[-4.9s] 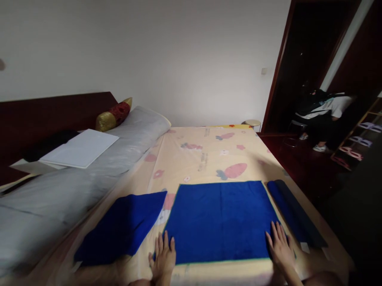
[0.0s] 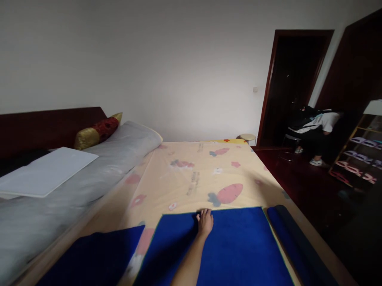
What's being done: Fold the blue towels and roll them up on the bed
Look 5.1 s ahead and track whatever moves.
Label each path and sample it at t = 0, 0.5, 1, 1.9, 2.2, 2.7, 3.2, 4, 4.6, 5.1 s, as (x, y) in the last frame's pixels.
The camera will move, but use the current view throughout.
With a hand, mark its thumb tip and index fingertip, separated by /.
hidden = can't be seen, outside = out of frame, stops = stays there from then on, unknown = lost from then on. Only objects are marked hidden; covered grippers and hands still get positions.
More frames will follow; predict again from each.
blue towel with green trim: (216, 250) (216, 250) (233, 247) (213, 210) (216, 251) (218, 258) (217, 263) stops
left hand: (212, 217)/(212, 210) (214, 209)/(215, 210) (164, 193)/(165, 191) (135, 223)/(136, 215) outside unknown

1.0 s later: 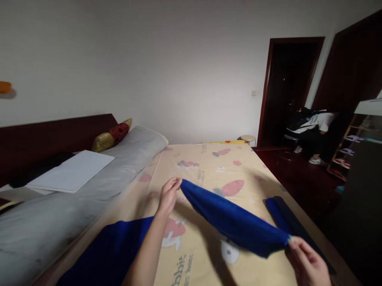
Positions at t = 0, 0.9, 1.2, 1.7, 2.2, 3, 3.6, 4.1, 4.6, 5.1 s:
blue towel with green trim: (236, 222) (219, 197) (222, 234) (223, 243) (223, 246) stops
left hand: (182, 179)/(182, 180) (164, 199)/(162, 197) (178, 268)/(175, 265) unknown
right hand: (294, 243)/(290, 242) (270, 196)/(267, 198) (269, 251)/(269, 258) (266, 265)/(274, 276) (252, 255)/(251, 246) (232, 271)/(231, 251) (255, 257)/(255, 242) (251, 253)/(254, 238) (223, 244)/(220, 232) (240, 218)/(244, 208)

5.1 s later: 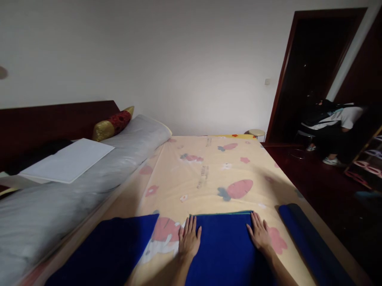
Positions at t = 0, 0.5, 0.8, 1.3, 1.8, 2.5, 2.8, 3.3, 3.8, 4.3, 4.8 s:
blue towel with green trim: (226, 250) (226, 250) (226, 250) (226, 250) (227, 255) (227, 253) (227, 254) (227, 255) (228, 256) (227, 257) (227, 260)
left hand: (199, 227)/(195, 216) (224, 277)/(226, 257) outside/(187, 283) outside outside outside outside unknown
right hand: (248, 224)/(252, 213) (232, 274)/(229, 255) outside/(267, 280) outside outside outside outside outside outside/(251, 282) outside/(267, 279) outside

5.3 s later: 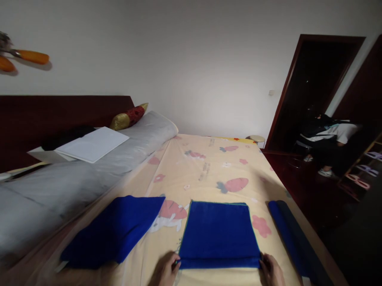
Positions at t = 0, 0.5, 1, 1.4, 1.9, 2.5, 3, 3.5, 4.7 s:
left hand: (181, 259)/(179, 261) (174, 264)/(182, 263) (198, 278)/(205, 261) (187, 276)/(192, 258) (175, 272)/(185, 259) (175, 265)/(179, 262) (209, 269)/(216, 251) (214, 275)/(221, 258) (183, 270)/(188, 259)
right hand: (260, 259)/(261, 261) (261, 264)/(259, 260) outside/(239, 266) (249, 279)/(245, 260) (263, 270)/(257, 261) (263, 263)/(260, 260) (227, 271)/(223, 253) (227, 278)/(222, 260) (260, 274)/(252, 260)

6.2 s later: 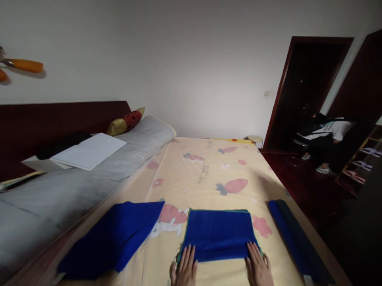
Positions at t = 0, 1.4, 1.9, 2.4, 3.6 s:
left hand: (194, 263)/(195, 247) (181, 269)/(188, 253) (185, 261)/(192, 251) (187, 260)/(190, 245) (200, 244)/(200, 231)
right hand: (244, 259)/(245, 244) (255, 264)/(251, 249) (252, 255)/(247, 250) (248, 259)/(249, 245) (241, 244)/(243, 232)

